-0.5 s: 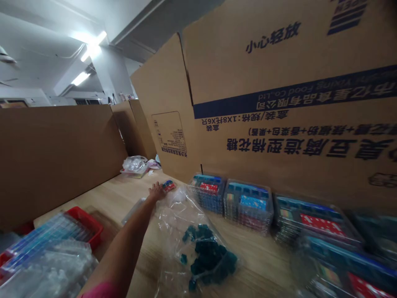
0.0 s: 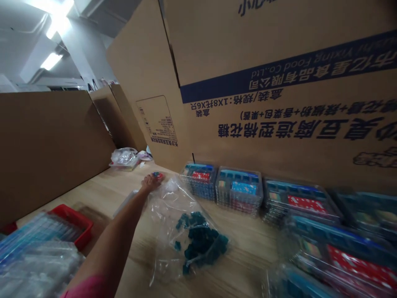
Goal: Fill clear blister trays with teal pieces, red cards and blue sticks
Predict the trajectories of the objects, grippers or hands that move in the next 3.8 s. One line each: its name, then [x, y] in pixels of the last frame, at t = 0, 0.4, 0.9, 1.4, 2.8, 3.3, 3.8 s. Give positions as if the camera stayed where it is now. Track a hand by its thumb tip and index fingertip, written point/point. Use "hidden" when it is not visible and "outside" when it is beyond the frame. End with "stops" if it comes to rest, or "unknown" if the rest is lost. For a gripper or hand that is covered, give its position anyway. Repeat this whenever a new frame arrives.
filled clear blister tray: [158, 177] [154, 159] outside outside outside stops
left hand: [162, 180]/[156, 177] [157, 177]/[150, 167] outside outside outside [177, 279]/[161, 245] [161, 255]/[159, 235]

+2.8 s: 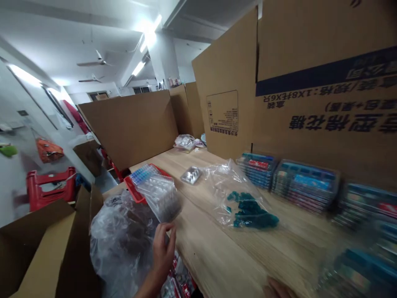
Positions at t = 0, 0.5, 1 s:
left hand: [176, 230]/[177, 230] [231, 218]/[219, 197] [216, 206]/[213, 194]

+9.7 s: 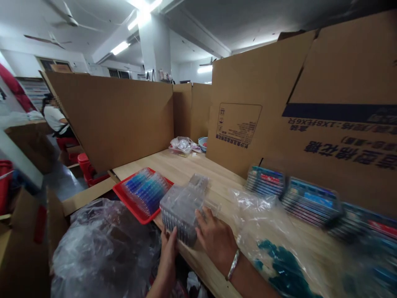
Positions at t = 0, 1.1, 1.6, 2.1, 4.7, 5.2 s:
tall stack of empty clear trays: [181, 213] [198, 188] [200, 184] [191, 167] stops
short stack of empty clear trays: [198, 183] hidden hidden [218, 182] stops
stack of trays with blue sticks: [149, 190] [149, 190] [149, 190] [149, 190] [163, 184] [203, 202]
left hand: [174, 228]/[168, 226] [199, 197]/[184, 187] [207, 201]/[207, 185] [197, 178]/[195, 164] [149, 179]/[154, 187] [193, 193]/[197, 202]
right hand: [200, 228]/[195, 212] [202, 185]/[202, 181] unknown

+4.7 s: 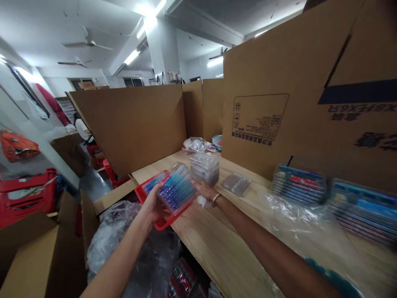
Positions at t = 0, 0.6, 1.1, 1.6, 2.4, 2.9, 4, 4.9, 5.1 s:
stack of trays with blue sticks: [177, 190] [222, 207] [218, 212] [221, 213] [238, 214] stops
clear tray with red card and blue stick: hidden hidden hidden hidden [233, 207] [255, 268] outside outside outside
left hand: [164, 184]/[170, 192] [210, 198]/[215, 207] unknown

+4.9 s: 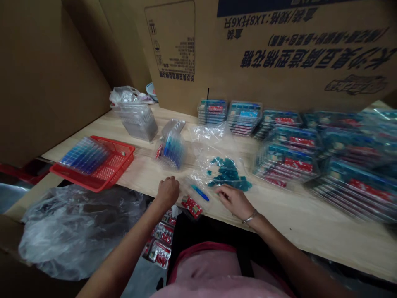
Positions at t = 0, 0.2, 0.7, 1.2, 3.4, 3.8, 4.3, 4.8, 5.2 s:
small green and beige packet: [123, 153] [123, 153] [123, 153] [123, 153] hidden [122, 148] [237, 216] stops
right hand: [219, 194]/[214, 196] [204, 197]/[202, 199] [203, 195]/[203, 195] [196, 206]/[195, 208] [190, 185]/[187, 186] [261, 207]/[260, 205] [267, 216]/[262, 213] [268, 219]/[266, 218] [261, 212]/[257, 213]

